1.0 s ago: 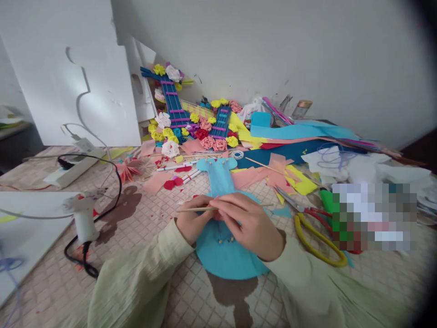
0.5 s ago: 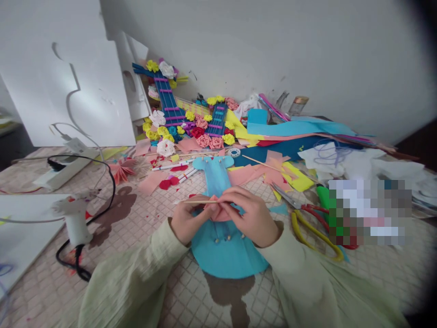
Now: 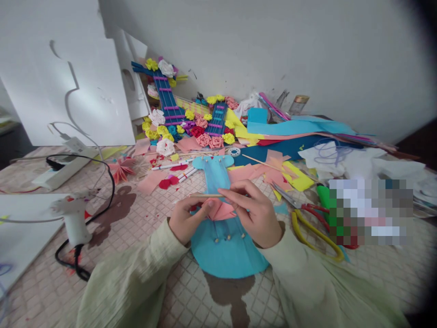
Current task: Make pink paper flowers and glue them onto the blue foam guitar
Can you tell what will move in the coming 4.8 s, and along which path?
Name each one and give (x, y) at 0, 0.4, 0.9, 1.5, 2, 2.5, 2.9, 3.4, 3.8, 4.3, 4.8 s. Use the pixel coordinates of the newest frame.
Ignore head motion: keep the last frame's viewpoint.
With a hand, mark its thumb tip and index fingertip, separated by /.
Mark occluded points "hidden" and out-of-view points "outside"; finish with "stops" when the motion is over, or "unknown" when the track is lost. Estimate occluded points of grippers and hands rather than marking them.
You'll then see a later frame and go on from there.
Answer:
wooden skewer: (215, 196) (210, 200) (211, 201) (210, 202) (210, 203) (212, 206) (212, 203) stops
left hand: (214, 204)/(218, 203) (216, 207)/(220, 206) (216, 206)/(219, 205) (215, 204)/(215, 216) (216, 206)/(217, 213) (217, 210)/(220, 208) (218, 213)/(219, 204) (222, 214)/(221, 213) (222, 215)/(222, 210) (222, 213)/(223, 208) (216, 205)/(218, 213)
right hand: (232, 200)/(216, 194) (225, 203)/(217, 201) (225, 204)/(213, 199) (225, 206)/(214, 205) (224, 205)/(216, 201) (220, 207)/(219, 203) (222, 205)/(219, 201) stops

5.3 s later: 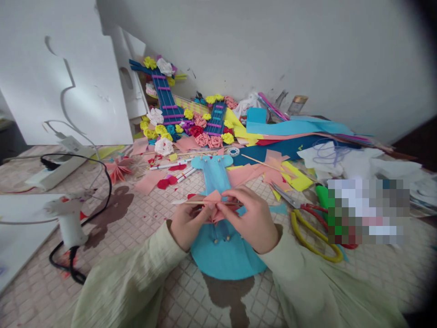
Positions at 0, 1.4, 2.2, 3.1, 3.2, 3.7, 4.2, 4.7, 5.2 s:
pink paper flower: (214, 206) (214, 204) (222, 211) (218, 208) (217, 210) (219, 214) (219, 212) (218, 214) (215, 210)
wooden skewer: (212, 203) (212, 201) (217, 212) (219, 200) (218, 201) (216, 203) (218, 200) (217, 203) (214, 203)
left hand: (215, 205)/(217, 209) (214, 203)/(214, 201) (217, 211)/(218, 207) (215, 206)/(214, 207) (217, 208)/(215, 209) (217, 209)/(219, 209) (221, 214)/(221, 210) (221, 214)/(221, 212) (213, 206)/(215, 209)
right hand: (223, 202)/(221, 197) (225, 202)/(222, 195) (223, 199)/(222, 206) (225, 201)/(222, 202) (224, 202)/(221, 204) (223, 205)/(218, 205) (226, 204)/(218, 203) (225, 206)/(221, 207) (223, 206)/(219, 207)

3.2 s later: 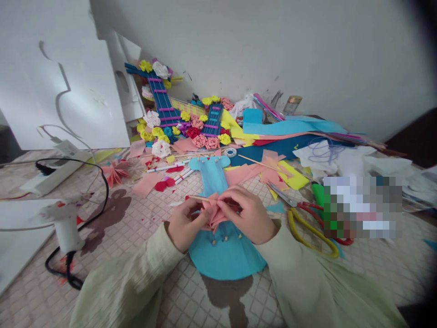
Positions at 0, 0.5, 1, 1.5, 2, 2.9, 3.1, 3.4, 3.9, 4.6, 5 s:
wooden skewer: (214, 201) (212, 204) (214, 201) (214, 204) (211, 204) (211, 206) (211, 205) (218, 208) (222, 211) (215, 203) (215, 202)
right hand: (221, 202)/(218, 205) (219, 206)/(215, 206) (222, 205)/(215, 203) (221, 207)/(218, 208) (220, 207)/(216, 207) (222, 207)/(221, 207) (221, 206)/(218, 207) (221, 209)/(216, 212) (218, 212)/(214, 214) (225, 206)/(224, 207) (225, 206)/(224, 208)

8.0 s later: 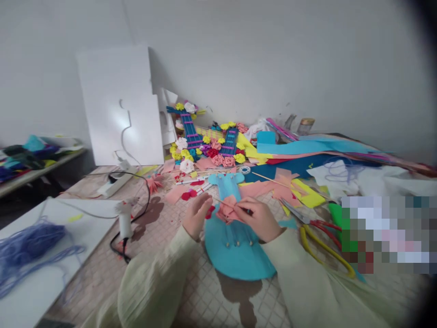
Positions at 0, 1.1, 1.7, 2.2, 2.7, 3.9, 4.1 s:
pink paper flower: (227, 210) (223, 217) (224, 213) stops
white hot glue gun: (124, 216) hidden (213, 257) (215, 255) (215, 254) (211, 252) (210, 252)
right hand: (235, 208)/(233, 213) (231, 212)/(229, 220) stops

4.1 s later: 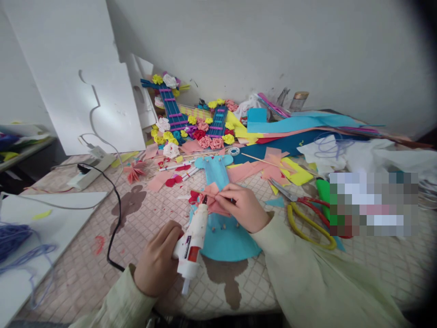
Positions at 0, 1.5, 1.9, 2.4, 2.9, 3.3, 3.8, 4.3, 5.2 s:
pink paper flower: (212, 199) (214, 198) (214, 199) (206, 206) (210, 200) (206, 201) (206, 202) (205, 204) (193, 198)
wooden skewer: (218, 197) (218, 195) (217, 196) (214, 200) (212, 197) (209, 198) (208, 200) stops
white hot glue gun: (193, 240) hidden (91, 211) stops
right hand: (217, 197)/(214, 204) (219, 196)/(216, 202) (219, 197)/(216, 202) (215, 202)/(213, 208) (216, 199)/(213, 205) (215, 201)/(211, 202) (213, 204)/(213, 205) (210, 207)/(210, 209) (216, 203)/(213, 203)

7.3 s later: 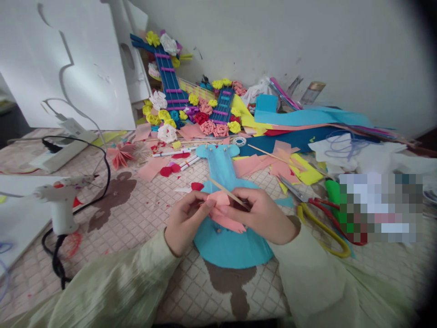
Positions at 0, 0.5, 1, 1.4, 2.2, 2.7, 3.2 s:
wooden skewer: (227, 193) (225, 193) (225, 192) (226, 191) (222, 201) (221, 191) (220, 201)
left hand: (213, 203)/(214, 203) (215, 206)/(213, 207) (220, 212)/(217, 208) (218, 211)/(217, 211) (216, 207)/(220, 217) (215, 204)/(217, 219) (215, 205)/(221, 206)
right hand: (223, 208)/(239, 215) (222, 204)/(236, 213) (225, 202)/(228, 210) (224, 203)/(232, 212) (221, 210)/(232, 218) (230, 197)/(226, 205) (226, 205)/(220, 204)

